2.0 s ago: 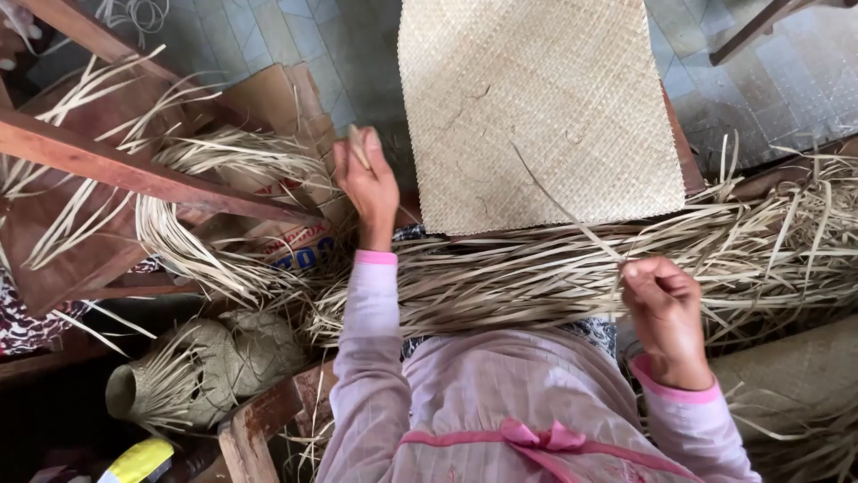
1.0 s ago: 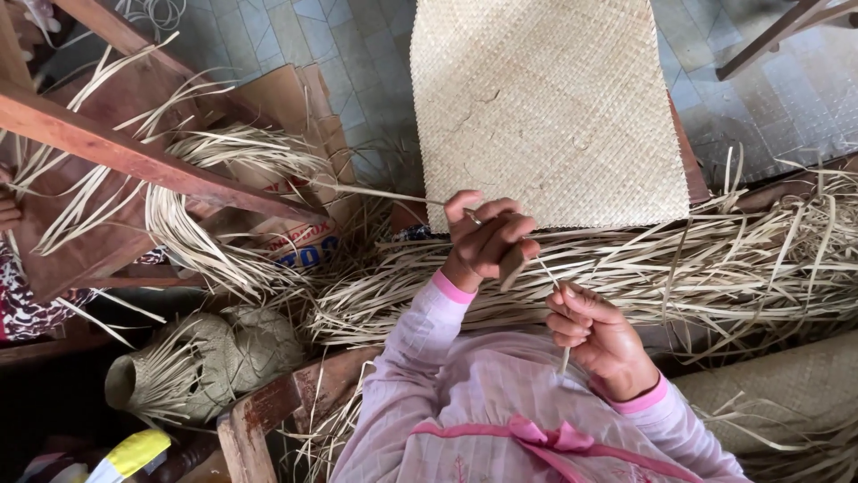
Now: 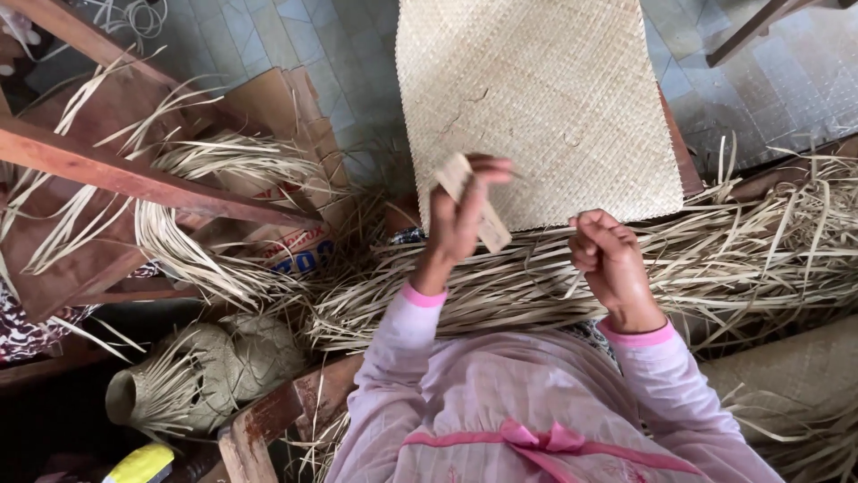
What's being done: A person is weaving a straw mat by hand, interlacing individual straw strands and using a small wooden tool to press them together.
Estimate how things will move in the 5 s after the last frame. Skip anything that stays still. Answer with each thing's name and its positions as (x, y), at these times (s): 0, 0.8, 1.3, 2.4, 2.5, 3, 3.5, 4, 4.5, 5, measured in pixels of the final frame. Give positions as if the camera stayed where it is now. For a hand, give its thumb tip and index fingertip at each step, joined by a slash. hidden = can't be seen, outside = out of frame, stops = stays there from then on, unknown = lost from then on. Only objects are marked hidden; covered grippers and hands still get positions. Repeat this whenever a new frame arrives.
small flat wooden tool: (473, 203) (543, 205) (519, 164) (541, 195) (529, 183) (352, 139) (470, 188) (515, 198) (521, 199) (367, 154)
single straw strand: (539, 225) (489, 171) (506, 207) (476, 210) (470, 204) (557, 232) (492, 203) (492, 184) (509, 219) (512, 241)
left hand: (480, 175)/(510, 177) (568, 208)/(545, 212) (531, 177)/(524, 175) (553, 199)/(536, 199) (538, 190)/(529, 189) (365, 134)/(353, 140) (490, 197)/(482, 192) (538, 199)/(526, 207) (538, 201)/(521, 216) (379, 148)/(382, 176)
right hand: (584, 220)/(574, 221) (544, 237)/(550, 235) (542, 249)/(542, 250) (535, 235)/(530, 240) (530, 236)/(528, 243) (599, 258)/(591, 260) (531, 232)/(527, 229) (547, 232)/(543, 236) (531, 244)/(527, 249) (607, 286)/(598, 286)

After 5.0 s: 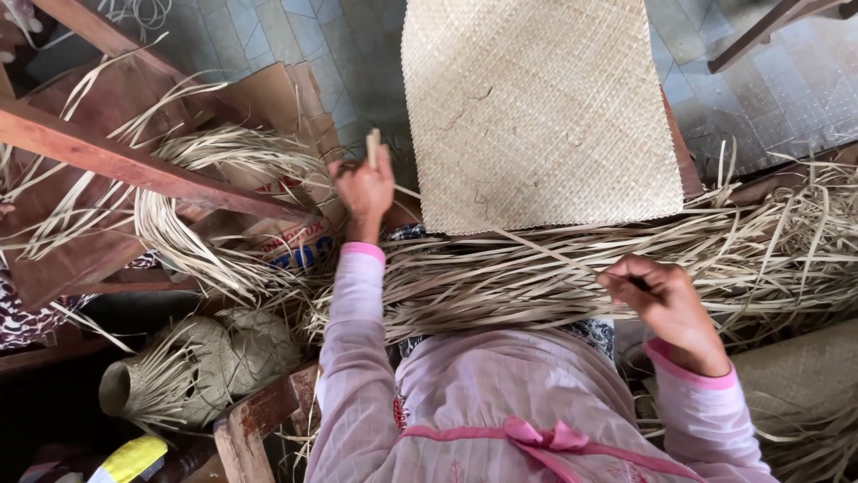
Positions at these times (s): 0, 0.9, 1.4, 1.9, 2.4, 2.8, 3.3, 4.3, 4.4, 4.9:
small flat wooden tool: (373, 149) (442, 167) (536, 210) (469, 177) (362, 167) (504, 212) (502, 203) (399, 169) (447, 201) (524, 228)
single straw strand: (516, 239) (491, 205) (527, 227) (491, 223) (493, 207) (516, 230) (481, 207) (498, 212) (512, 231) (540, 243)
left hand: (385, 143)/(387, 172) (461, 160)/(451, 175) (552, 211)/(534, 218) (490, 172)/(478, 184) (372, 167)/(369, 183) (526, 216)/(515, 214) (528, 203)/(517, 197) (417, 165)/(415, 185) (467, 179)/(468, 203) (552, 204)/(536, 236)
right hand: (610, 285)/(601, 285) (566, 240)/(561, 239) (543, 242)/(536, 242) (543, 262)/(536, 268) (581, 244)/(574, 252) (523, 243)/(518, 244) (546, 240)/(540, 241) (566, 250)/(564, 247) (559, 242)/(554, 240) (560, 251)/(549, 248)

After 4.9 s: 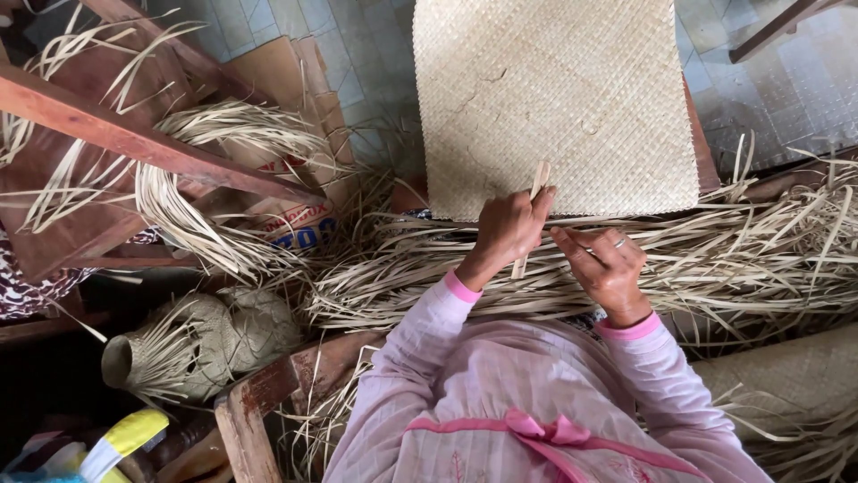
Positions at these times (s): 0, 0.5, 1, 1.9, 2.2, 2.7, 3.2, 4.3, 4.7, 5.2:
small flat wooden tool: (531, 217) (398, 175) (496, 195) (554, 222) (534, 195) (355, 129) (559, 280) (469, 176) (420, 182) (453, 163)
single straw strand: (547, 233) (534, 215) (525, 203) (559, 232) (540, 235) (517, 218) (572, 240) (530, 220) (510, 208) (539, 190)
left hand: (562, 193)/(543, 226) (410, 166)/(410, 203) (499, 216)/(528, 185) (577, 220)/(559, 221) (555, 196)/(535, 207) (369, 122)/(365, 151) (586, 268)/(582, 245) (461, 176)/(480, 157) (439, 172)/(445, 181) (467, 161)/(462, 148)
right hand: (567, 242)/(556, 239) (684, 211)/(690, 243) (570, 228)/(568, 221) (556, 238)/(548, 236) (556, 253)/(550, 255) (655, 273)/(649, 270) (578, 240)/(568, 250) (567, 252)/(561, 245) (590, 265)/(584, 261) (647, 258)/(646, 245)

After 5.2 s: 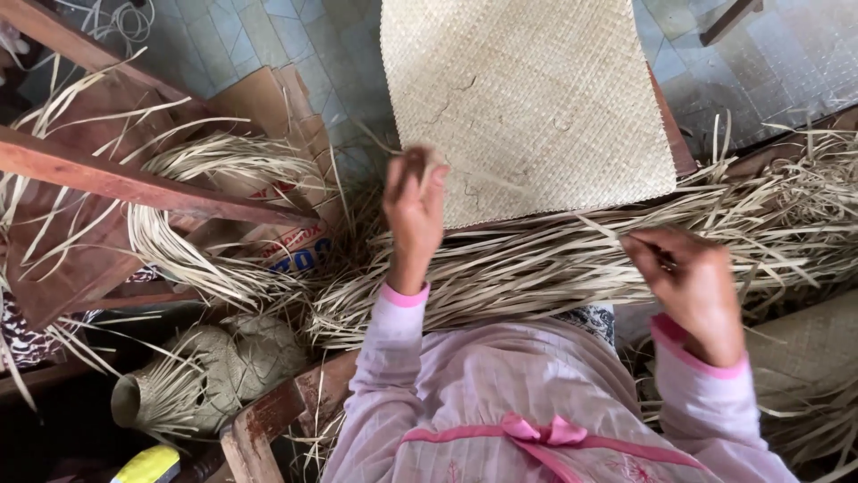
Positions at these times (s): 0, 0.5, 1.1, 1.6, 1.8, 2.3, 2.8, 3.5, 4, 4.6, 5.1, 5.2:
small flat wooden tool: (429, 172) (561, 218) (381, 159) (491, 252) (518, 251) (408, 199) (302, 140) (400, 152) (547, 199) (417, 144) (416, 153) (492, 198)
single straw strand: (516, 189) (571, 234) (550, 237) (479, 191) (475, 204) (479, 219) (656, 257) (533, 202) (549, 200) (546, 198) (516, 133) (502, 139)
left hand: (442, 168)/(436, 156) (585, 217)/(571, 221) (396, 155)/(393, 151) (512, 237)/(512, 234) (542, 247)/(540, 233) (437, 181)/(444, 181) (288, 133)/(300, 137) (425, 139)/(411, 166) (575, 191)/(556, 202) (429, 128)/(431, 162) (429, 139)/(434, 137) (510, 184)/(515, 176)
right hand: (629, 246)/(627, 233) (569, 247)/(567, 248) (638, 279)/(632, 281) (560, 240)/(553, 246) (553, 250)/(544, 258) (548, 272)/(543, 282) (690, 288)/(683, 288) (597, 229)/(592, 224) (568, 220)/(563, 219) (656, 245)/(641, 245) (624, 194)/(619, 187) (608, 190)/(601, 186)

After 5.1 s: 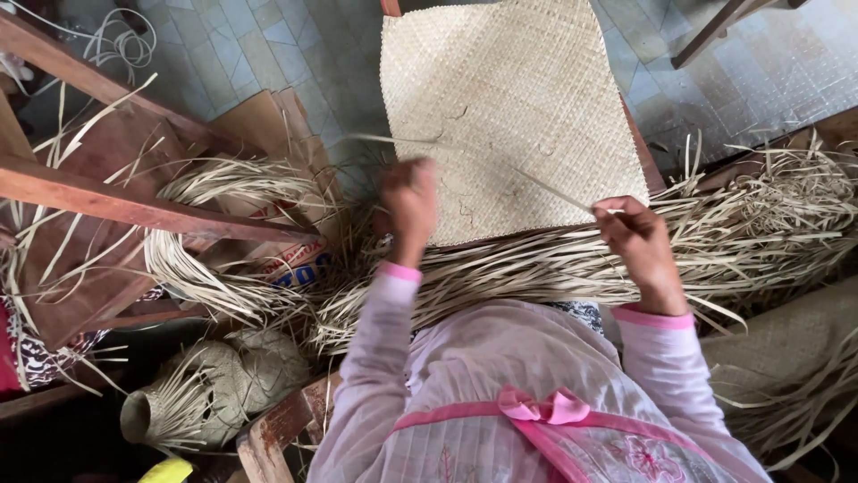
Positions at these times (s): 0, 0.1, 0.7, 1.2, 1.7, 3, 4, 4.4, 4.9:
small flat wooden tool: (413, 181) (483, 220) (537, 212) (426, 163) (444, 158) (511, 172) (541, 226) (567, 199) (436, 148)
single straw strand: (503, 162) (490, 167) (532, 220) (537, 221) (514, 183) (529, 204) (552, 210) (538, 199) (534, 205)
left hand: (425, 168)/(429, 166) (498, 209)/(503, 201) (558, 205)/(545, 207) (438, 153)/(442, 162) (464, 147)/(462, 152) (541, 170)/(518, 176) (569, 162)/(569, 190) (587, 199)/(567, 196) (449, 149)/(451, 155)
right hand: (599, 215)/(595, 209) (585, 212)/(579, 208) (554, 236)/(550, 240) (634, 258)/(624, 254) (581, 220)/(574, 219) (568, 240)/(566, 246) (567, 218)/(564, 215) (552, 225)/(553, 225) (630, 253)/(619, 245)

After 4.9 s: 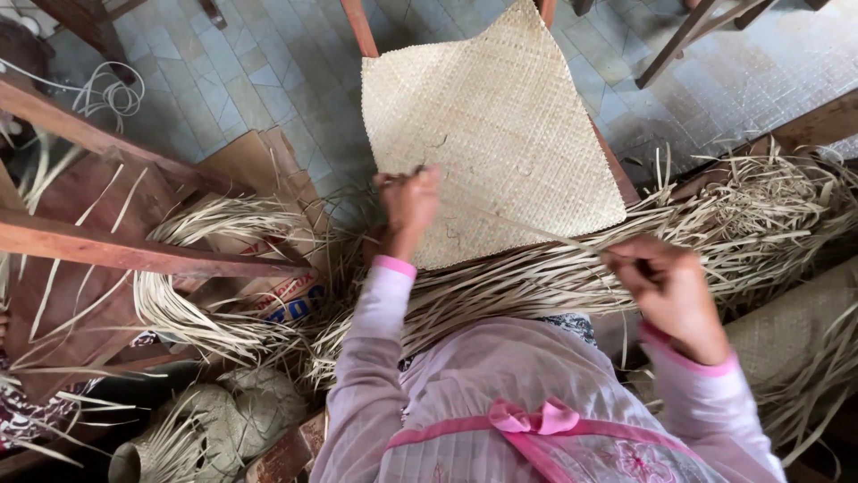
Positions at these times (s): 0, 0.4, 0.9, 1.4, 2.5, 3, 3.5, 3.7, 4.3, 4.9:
small flat wooden tool: (420, 176) (422, 180) (414, 197) (446, 186) (323, 151) (452, 226) (495, 238) (496, 245) (501, 259) (514, 219)
single straw strand: (516, 224) (480, 185) (473, 214) (493, 169) (477, 166) (511, 201) (516, 123) (503, 160) (513, 179) (525, 233)
left hand: (433, 176)/(434, 182) (443, 174)/(446, 184) (433, 178)/(425, 194) (470, 177)/(468, 178) (335, 133)/(331, 135) (504, 214)/(512, 192) (523, 208)/(525, 203) (525, 210)/(525, 211) (504, 211)/(517, 221) (535, 211)/(517, 220)
right hand: (610, 264)/(599, 256) (560, 223)/(556, 216) (569, 236)/(567, 233) (556, 212)/(556, 211) (568, 219)/(562, 217) (561, 220)/(553, 214) (553, 211)/(555, 196) (514, 232)/(515, 206) (527, 225)/(527, 224) (506, 245)/(511, 246)

